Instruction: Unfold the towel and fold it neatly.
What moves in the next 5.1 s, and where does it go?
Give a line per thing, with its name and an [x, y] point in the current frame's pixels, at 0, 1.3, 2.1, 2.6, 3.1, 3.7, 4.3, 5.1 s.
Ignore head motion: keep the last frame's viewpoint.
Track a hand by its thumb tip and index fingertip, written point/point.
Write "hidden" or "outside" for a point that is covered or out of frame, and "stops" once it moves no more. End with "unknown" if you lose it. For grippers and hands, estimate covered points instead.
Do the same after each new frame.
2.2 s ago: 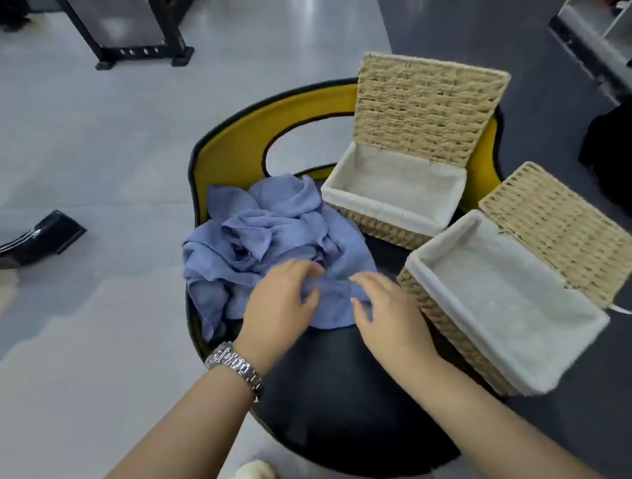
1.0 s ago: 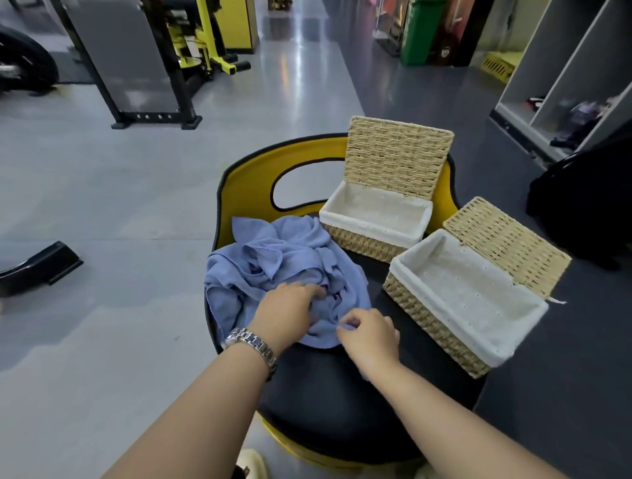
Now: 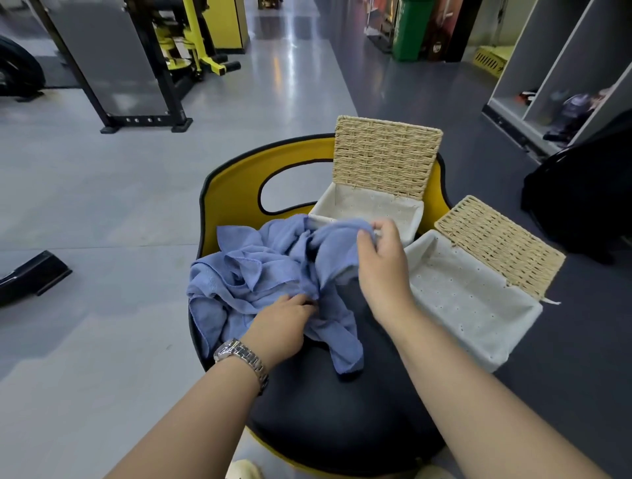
blue towel: [326, 272] [341, 320] [328, 321] [325, 318] [340, 297] [348, 297] [407, 303] [382, 329]
left hand: [300, 325]/[320, 316] [320, 320]/[335, 284] [322, 304]/[299, 318] [304, 320]/[305, 301] [278, 280]/[283, 261] [252, 233]/[268, 225] [212, 156]/[213, 142] [205, 186]/[200, 180]
right hand: [363, 229]/[361, 233] [367, 334]/[367, 327] [368, 304]/[375, 295] [363, 301]/[372, 307] [405, 261]/[392, 242] [468, 214]/[472, 220] outside/[623, 154] [536, 177]/[529, 190]

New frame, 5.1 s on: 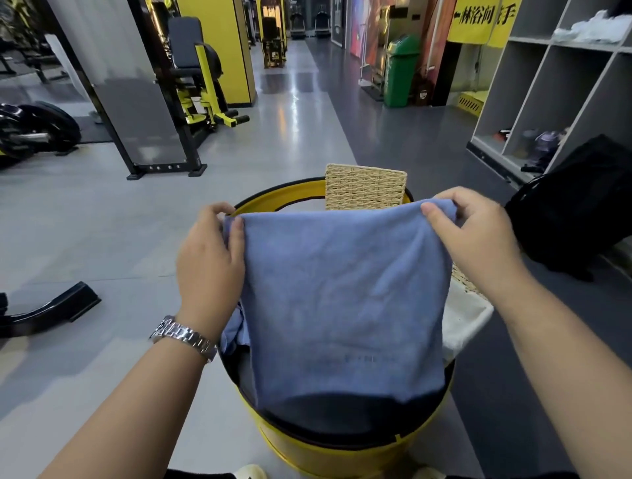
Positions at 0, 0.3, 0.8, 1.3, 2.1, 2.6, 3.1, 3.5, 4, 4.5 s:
blue towel: [343, 301] [328, 350] [323, 348] [325, 343] [322, 346] [323, 336] [324, 329] [325, 334] [325, 360] [328, 371]
left hand: [235, 218]/[231, 214] [261, 279]/[251, 281] [258, 284]/[255, 285] [246, 281]/[254, 284] [246, 279]/[248, 287] [255, 269]/[259, 269] [255, 268]/[258, 267] [259, 281]/[257, 281] [252, 348]/[255, 343] [241, 428]/[249, 412]
right hand: [426, 206]/[427, 214] [373, 269]/[378, 278] [377, 272]/[373, 274] [388, 264]/[385, 262] [379, 284]/[376, 284] [389, 267]/[386, 268] [391, 259]/[388, 261] [391, 271]/[389, 272] [411, 338]/[403, 334] [408, 391]/[401, 394]

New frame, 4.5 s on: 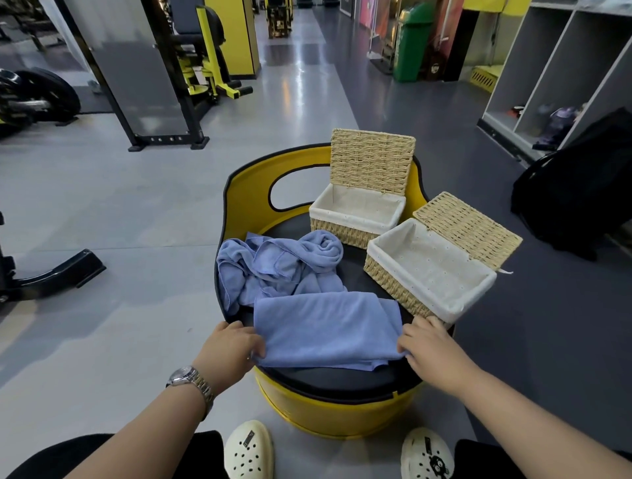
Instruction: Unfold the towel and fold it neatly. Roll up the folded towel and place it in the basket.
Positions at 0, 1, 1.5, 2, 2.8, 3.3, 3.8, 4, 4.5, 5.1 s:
blue towel: [329, 330] [324, 334] [327, 335] [327, 333] [328, 335] [328, 336] [332, 334] [342, 333] [354, 317] [371, 331]
left hand: [243, 381]/[251, 365] [259, 304]/[255, 303] [265, 307]/[251, 299] [259, 316]/[248, 319] [267, 344]/[250, 349] [268, 339]/[252, 343] [280, 336]/[273, 338] [309, 341]/[309, 332] [373, 361]/[376, 342] [358, 358]/[361, 344]
right hand: [407, 351]/[400, 354] [388, 307]/[390, 315] [392, 310]/[398, 301] [396, 321]/[412, 328] [398, 345]/[418, 348] [399, 339]/[406, 330] [407, 362]/[396, 350] [369, 349]/[363, 326] [371, 320]/[370, 312] [407, 329]/[402, 321]

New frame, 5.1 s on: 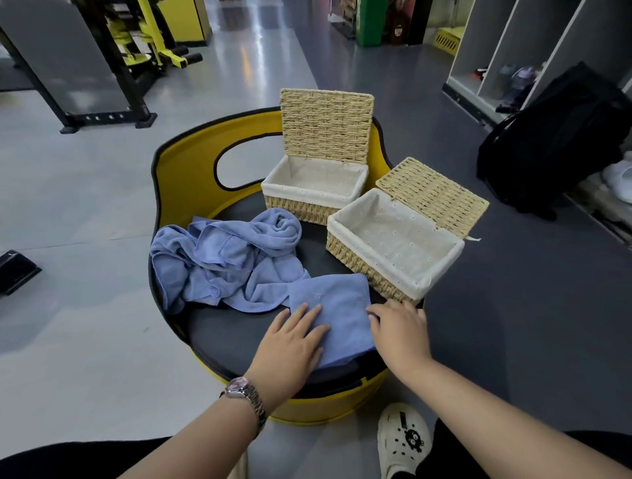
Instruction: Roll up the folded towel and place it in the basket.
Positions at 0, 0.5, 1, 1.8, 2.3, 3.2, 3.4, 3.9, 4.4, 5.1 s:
blue towel: [334, 316] [333, 322] [329, 325] [319, 326] [319, 323] [316, 347] [314, 344] [349, 273] [388, 193] [370, 209]
left hand: [320, 348]/[324, 332] [306, 327]/[302, 322] [302, 314]/[287, 303] [285, 322]/[290, 317] [278, 321]/[281, 315] [294, 354]/[285, 320] [294, 355]/[287, 323] [323, 296]/[315, 270] [375, 208]/[363, 196] [366, 220]/[350, 208]
right hand: [372, 311]/[368, 302] [361, 316]/[367, 323] [350, 304]/[360, 286] [340, 327]/[346, 287] [359, 314]/[351, 312] [339, 348]/[338, 311] [346, 342]/[339, 323] [387, 272]/[377, 254] [417, 195]/[407, 178] [393, 202]/[377, 196]

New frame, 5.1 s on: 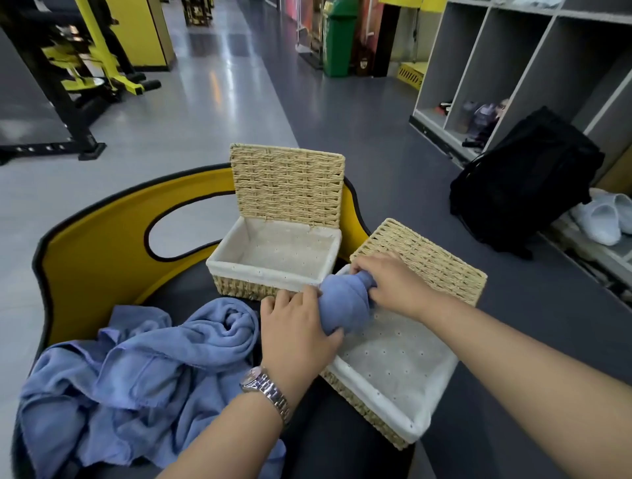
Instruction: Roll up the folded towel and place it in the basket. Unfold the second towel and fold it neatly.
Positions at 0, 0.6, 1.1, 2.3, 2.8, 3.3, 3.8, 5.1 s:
blue towel: [346, 302] [348, 314] [344, 317] [350, 331] stops
blue towel: [197, 351] [197, 351] [197, 351] [205, 346] [201, 369] [231, 382] [233, 423] [241, 381]
left hand: [342, 324]/[320, 302] [342, 319]/[321, 310] [328, 321]/[302, 313] [198, 389]/[200, 397] [111, 391]/[122, 376] [201, 443]/[203, 427] [205, 395]/[188, 415] [134, 354]/[145, 372]
right hand: [374, 287]/[354, 280] [365, 285]/[352, 288] [375, 297]/[365, 288] [293, 355]/[290, 357] [212, 372]/[209, 365] [265, 403]/[249, 407] [232, 414]/[236, 420] [321, 324]/[315, 331]

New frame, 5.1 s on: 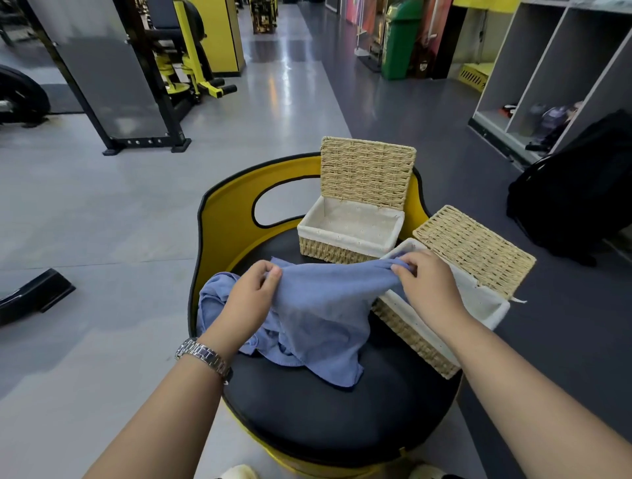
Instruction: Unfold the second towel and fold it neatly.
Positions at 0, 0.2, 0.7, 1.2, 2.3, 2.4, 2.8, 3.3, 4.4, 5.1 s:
blue towel: [326, 311] [334, 305] [346, 300] [339, 280] [337, 286] [340, 264] [356, 292] [342, 299] [349, 308] [360, 334]
left hand: [277, 266]/[280, 280] [271, 253]/[270, 275] [298, 296]/[303, 309] [239, 226]/[260, 235] [253, 239]/[257, 238] [243, 221]/[245, 222] [234, 230]/[244, 223] [235, 247]/[223, 255] [227, 255]/[221, 259] [219, 244]/[206, 256]
right hand: [398, 265]/[393, 270] [403, 246]/[396, 248] [420, 237]/[407, 229] [447, 223]/[436, 209] [449, 212]/[441, 207] [471, 195]/[465, 189] [501, 196]/[494, 196] [509, 215]/[497, 219] [530, 234]/[511, 232] [574, 213]/[549, 198]

